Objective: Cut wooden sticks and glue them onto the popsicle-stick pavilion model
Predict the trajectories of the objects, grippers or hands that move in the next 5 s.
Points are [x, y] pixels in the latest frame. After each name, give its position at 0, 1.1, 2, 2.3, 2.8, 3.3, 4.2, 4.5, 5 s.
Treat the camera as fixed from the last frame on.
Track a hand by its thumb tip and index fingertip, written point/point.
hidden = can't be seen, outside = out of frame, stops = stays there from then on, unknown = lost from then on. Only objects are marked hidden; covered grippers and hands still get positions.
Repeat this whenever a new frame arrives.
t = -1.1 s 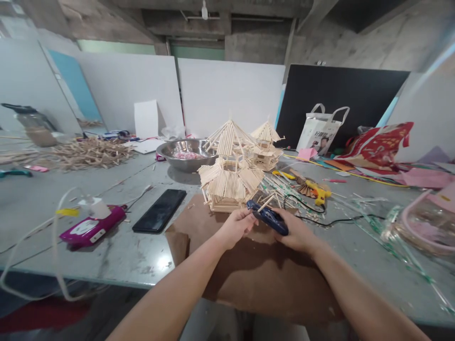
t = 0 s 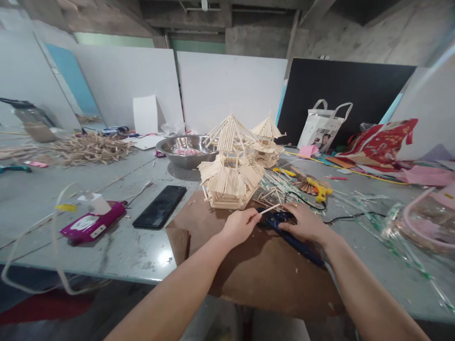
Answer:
thin wooden stick: [267, 210] [266, 219] [272, 214] [267, 220] [220, 175] [214, 157] [216, 150] stops
left hand: [260, 216]/[257, 225] [263, 222]/[257, 225] [266, 219]/[265, 220] [268, 222]/[267, 228] [223, 175]/[225, 184] [215, 150]/[216, 158] [217, 146]/[216, 156] stops
right hand: [281, 224]/[279, 206] [270, 218]/[274, 225] [278, 212]/[276, 210] [273, 219]/[270, 217] [277, 213]/[273, 211] stops

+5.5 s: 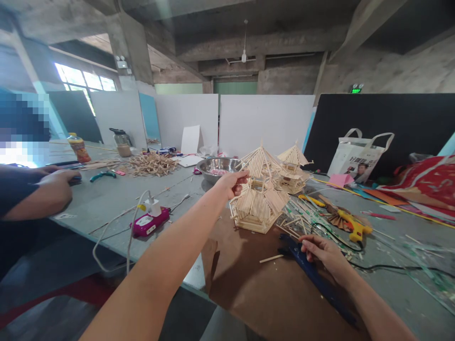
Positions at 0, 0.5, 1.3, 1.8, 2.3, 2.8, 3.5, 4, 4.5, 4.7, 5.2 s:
yellow hot glue gun: [356, 226] [356, 226] [356, 226] [356, 226] [356, 226] [356, 226] [356, 226] [354, 219] [365, 208] [371, 203] [328, 219]
thin wooden stick: [249, 172] [249, 173] [249, 171] [249, 172] [242, 177] [281, 218] [283, 223] stops
left hand: [250, 170]/[248, 178] [250, 170]/[248, 178] [250, 171]/[248, 178] [250, 170]/[248, 178] [243, 175]/[242, 182] [283, 224]/[282, 231] [283, 230]/[281, 236] stops
right hand: [303, 242]/[299, 241] [303, 241]/[299, 241] [303, 242]/[299, 241] [303, 242]/[299, 241] [306, 241]/[302, 238] [333, 233]/[331, 234] [334, 232]/[330, 232] [355, 226]/[357, 229] unknown

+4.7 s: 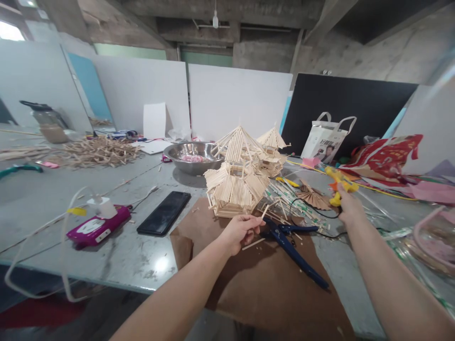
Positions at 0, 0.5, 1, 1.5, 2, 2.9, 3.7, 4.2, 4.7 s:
yellow hot glue gun: [342, 183] [312, 206] [307, 214] [305, 216] [303, 218] [303, 218] [306, 215] [319, 198] [247, 141]
thin wooden stick: [264, 212] [264, 211] [263, 208] [263, 208] [263, 209] [263, 209] [263, 211] [261, 206] [243, 203]
left hand: [262, 219]/[263, 225] [262, 217]/[263, 223] [261, 215]/[263, 221] [261, 215]/[262, 222] [261, 215]/[262, 222] [262, 215]/[262, 222] [263, 216]/[264, 225] [260, 214]/[261, 222] [239, 202]/[245, 208]
right hand: [333, 185]/[334, 191] [299, 219]/[298, 216] [297, 222]/[297, 225] [295, 223]/[296, 226] [292, 227]/[292, 228] [293, 226]/[291, 224] [295, 222]/[297, 225] [308, 203]/[309, 207] [256, 150]/[266, 162]

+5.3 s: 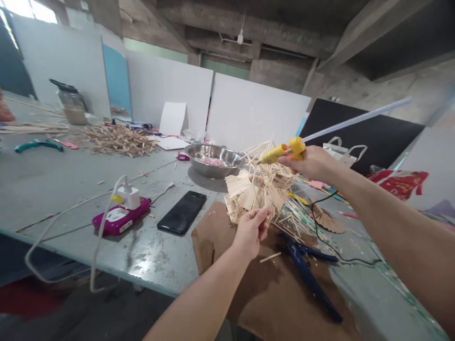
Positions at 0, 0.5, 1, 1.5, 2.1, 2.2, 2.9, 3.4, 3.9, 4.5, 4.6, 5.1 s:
yellow hot glue gun: [286, 151] [285, 150] [284, 150] [286, 149] [346, 223] stops
thin wooden stick: [269, 212] [269, 212] [269, 212] [268, 212] [249, 177] [251, 172] [255, 165] stops
left hand: [267, 208]/[270, 215] [266, 208]/[270, 214] [266, 208]/[270, 214] [266, 208]/[269, 213] [251, 178]/[250, 186] [253, 173]/[253, 181] [258, 167]/[255, 173] stops
right hand: [279, 161]/[289, 171] [279, 161]/[286, 167] [277, 161]/[286, 167] [282, 159]/[288, 164] [344, 223]/[335, 223] [345, 226]/[335, 224] stops

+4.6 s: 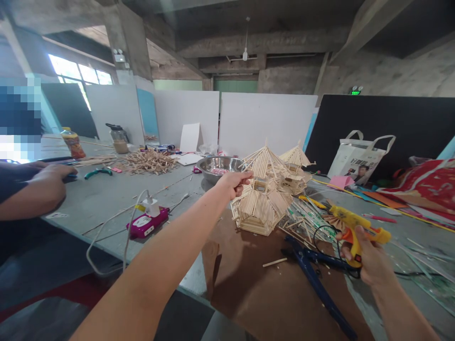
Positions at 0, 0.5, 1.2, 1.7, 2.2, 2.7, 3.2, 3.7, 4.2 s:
yellow hot glue gun: [360, 226] [359, 226] [359, 226] [357, 226] [352, 224] [360, 224] [372, 225] [370, 225] [420, 232]
short wooden stick piece: [275, 262] [275, 262] [275, 262] [275, 262] [275, 262] [275, 262] [275, 262] [283, 255] [284, 252]
left hand: [253, 171]/[252, 178] [253, 172]/[252, 178] [250, 171]/[251, 180] [264, 206]/[263, 214] [308, 263]/[306, 264] [301, 249]/[300, 254] [280, 227]/[280, 225] [284, 261]/[278, 254] [282, 257]/[280, 255]
right hand: [355, 228]/[346, 227] [355, 228]/[346, 227] [354, 227]/[345, 226] [355, 228]/[345, 228] [350, 226]/[341, 228] [356, 224]/[348, 224] [356, 224]/[358, 225] [355, 224]/[357, 225] [394, 226]/[393, 225]

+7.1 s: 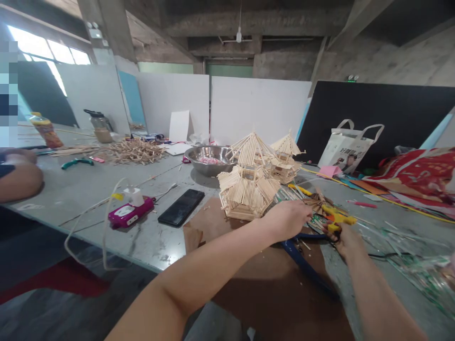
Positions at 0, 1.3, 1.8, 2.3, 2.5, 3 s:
thin wooden stick: [313, 208] [236, 164] stops
left hand: [304, 220]/[310, 222] [236, 163]/[235, 167] [238, 162]/[239, 166] stops

